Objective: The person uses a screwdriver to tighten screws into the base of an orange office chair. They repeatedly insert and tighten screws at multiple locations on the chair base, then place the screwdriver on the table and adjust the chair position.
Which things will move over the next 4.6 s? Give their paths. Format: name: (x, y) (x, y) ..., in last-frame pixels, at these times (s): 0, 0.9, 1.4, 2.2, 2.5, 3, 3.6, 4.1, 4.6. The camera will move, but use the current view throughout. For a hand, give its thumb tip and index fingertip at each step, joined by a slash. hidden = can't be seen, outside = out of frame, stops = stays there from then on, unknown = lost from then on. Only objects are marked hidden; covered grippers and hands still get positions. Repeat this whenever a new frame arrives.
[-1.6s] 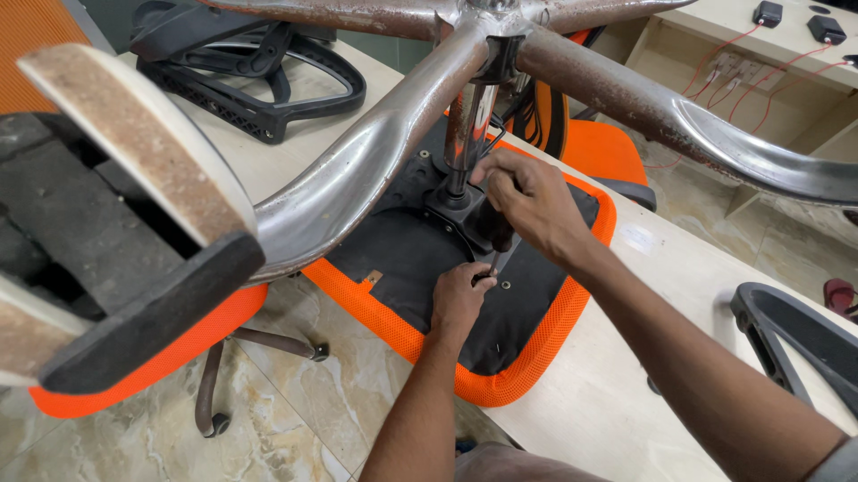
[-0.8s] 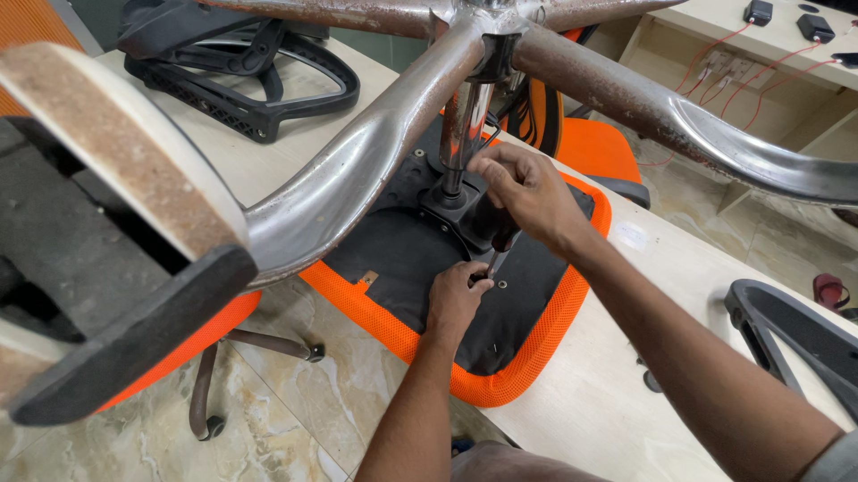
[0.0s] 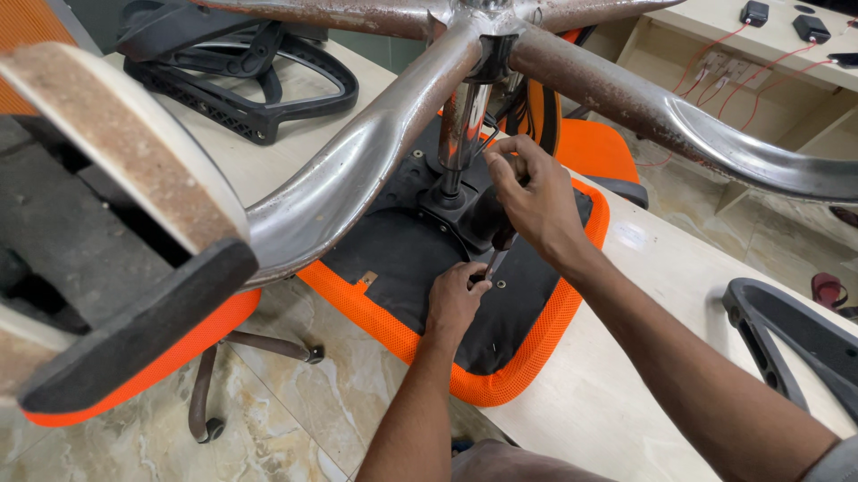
right hand: (492, 158)/(493, 160) (508, 162)/(530, 164) (505, 149)/(496, 166) (498, 163)/(511, 144) (510, 197)/(491, 163) (492, 158)/(508, 138) (494, 180)/(475, 161) (494, 160)/(500, 168) (515, 149)/(498, 173)

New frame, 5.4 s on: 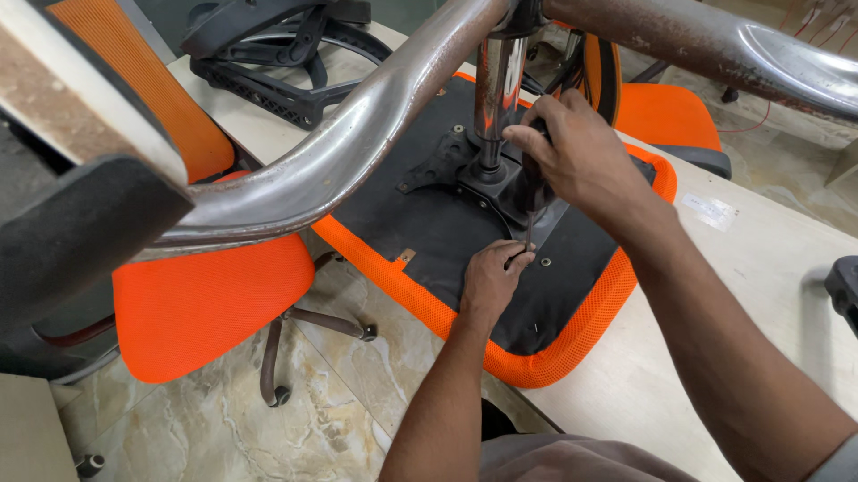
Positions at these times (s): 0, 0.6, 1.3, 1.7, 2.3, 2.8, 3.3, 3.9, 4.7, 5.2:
black-handled screwdriver: (534, 187) (548, 178) (539, 184) (548, 182) (548, 178) (547, 178) (543, 178) (541, 177) (550, 179) (539, 182)
left hand: (533, 256)/(529, 246) (534, 258)/(528, 245) (534, 257)/(529, 244) (534, 257)/(529, 244) (536, 257)/(532, 244) (534, 256)/(529, 244) (534, 257)/(529, 244) (533, 258)/(529, 244) (534, 260)/(525, 230) (535, 258)/(529, 233)
right hand: (511, 134)/(535, 125) (534, 133)/(544, 93) (539, 113)/(544, 144) (557, 117)/(537, 112) (536, 120)/(542, 96) (531, 125)/(535, 121) (529, 146)/(531, 126) (541, 142)/(535, 110) (540, 142)/(549, 112) (525, 161)/(546, 130)

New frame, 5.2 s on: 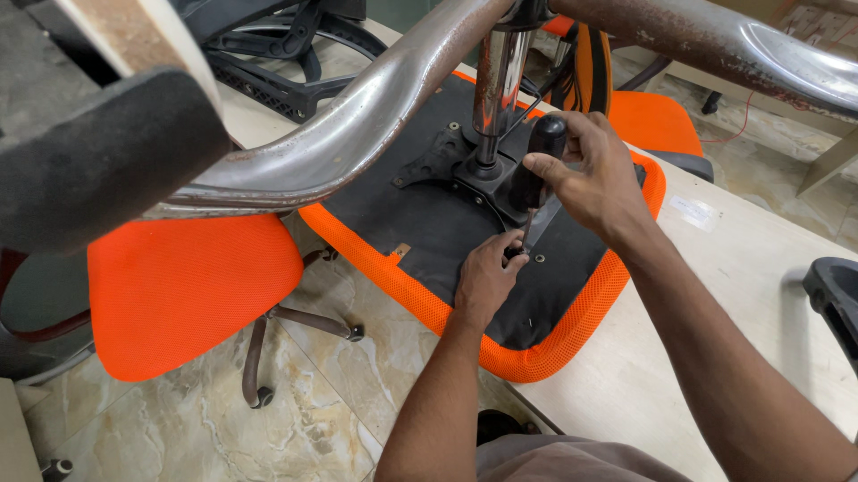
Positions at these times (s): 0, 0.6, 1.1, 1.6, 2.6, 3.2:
black-handled screwdriver: (536, 181) (547, 176) (542, 174) (516, 176) (546, 199) (545, 201)
left hand: (528, 258)/(522, 234) (527, 256)/(521, 236) (525, 257)/(521, 237) (519, 248)/(514, 249) (525, 252)/(521, 245) (528, 256)/(520, 243)
right hand: (524, 160)/(544, 130) (543, 144)/(553, 106) (552, 141)/(557, 97) (493, 182)/(505, 183) (540, 133)/(547, 152) (549, 120)/(541, 160)

